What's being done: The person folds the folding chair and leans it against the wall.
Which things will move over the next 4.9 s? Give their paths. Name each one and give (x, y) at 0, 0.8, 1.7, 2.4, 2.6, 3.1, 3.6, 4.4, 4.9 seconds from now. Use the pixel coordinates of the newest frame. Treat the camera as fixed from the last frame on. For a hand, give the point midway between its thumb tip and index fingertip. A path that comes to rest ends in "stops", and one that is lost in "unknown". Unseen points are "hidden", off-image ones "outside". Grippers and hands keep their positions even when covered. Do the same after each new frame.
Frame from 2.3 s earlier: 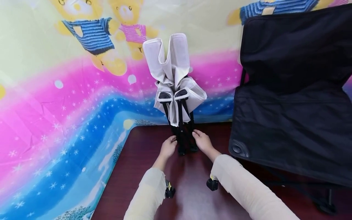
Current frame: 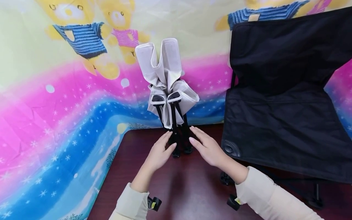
left hand: (176, 137) (188, 138) (205, 139) unknown

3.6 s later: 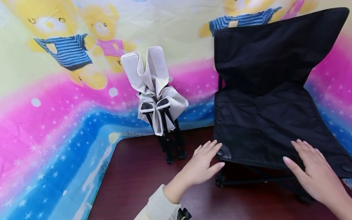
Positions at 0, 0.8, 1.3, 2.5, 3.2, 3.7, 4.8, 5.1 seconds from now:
right hand: (292, 150) (317, 154) (329, 156) (346, 169) (349, 171) (348, 173) (346, 168) (347, 163)

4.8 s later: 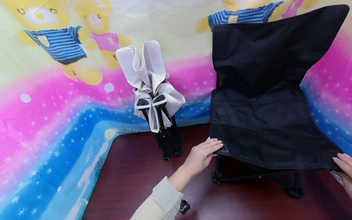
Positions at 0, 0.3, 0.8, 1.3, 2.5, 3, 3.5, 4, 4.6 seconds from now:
black folding chair: (265, 102) (265, 103) (266, 103) (266, 104) (263, 106) (260, 106) (257, 105) stops
left hand: (222, 149) (223, 148) (224, 146) (226, 146) (228, 141) (229, 138) unknown
right hand: (340, 166) (341, 161) (338, 158) (336, 154) (323, 143) (318, 141) (311, 138) (307, 136) (302, 134)

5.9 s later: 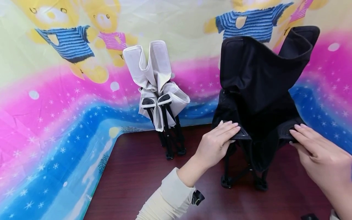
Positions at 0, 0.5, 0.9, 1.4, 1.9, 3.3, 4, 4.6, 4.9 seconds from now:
black folding chair: (259, 108) (258, 109) (256, 109) (254, 109) (253, 109) stops
left hand: (240, 133) (240, 131) (240, 130) (241, 130) (242, 129) (248, 128) (250, 127) (249, 128) (247, 130)
right hand: (296, 134) (290, 133) (284, 131) (278, 130) (273, 129) (268, 126) stops

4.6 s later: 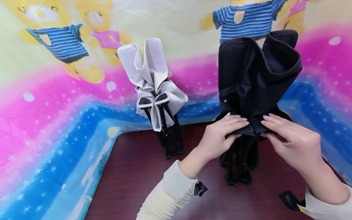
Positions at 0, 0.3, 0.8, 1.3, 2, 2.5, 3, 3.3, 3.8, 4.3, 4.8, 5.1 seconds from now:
left hand: (248, 128) (247, 129) (245, 129) (245, 129) (240, 128) (230, 129) (220, 131) (216, 135) (213, 143) (216, 153) (220, 160) (222, 162)
right hand: (266, 126) (267, 126) (268, 126) (270, 127) (277, 130) (282, 134) (281, 139) (277, 143) (272, 149) (266, 152) (265, 156) (264, 157)

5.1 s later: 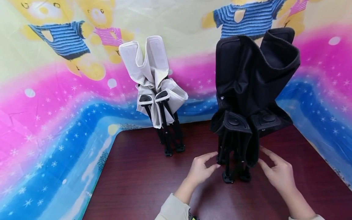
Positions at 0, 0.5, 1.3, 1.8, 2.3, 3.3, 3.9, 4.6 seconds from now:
black folding chair: (248, 106) (248, 106) (248, 106) (248, 105) (248, 105) (243, 101) (237, 97) (232, 93)
left hand: (221, 159) (224, 161) (227, 161) (230, 161) (231, 160) (228, 156) (224, 148) (221, 142)
right hand: (263, 155) (260, 156) (258, 155) (257, 156) (256, 159) (253, 154) (247, 146) (241, 139)

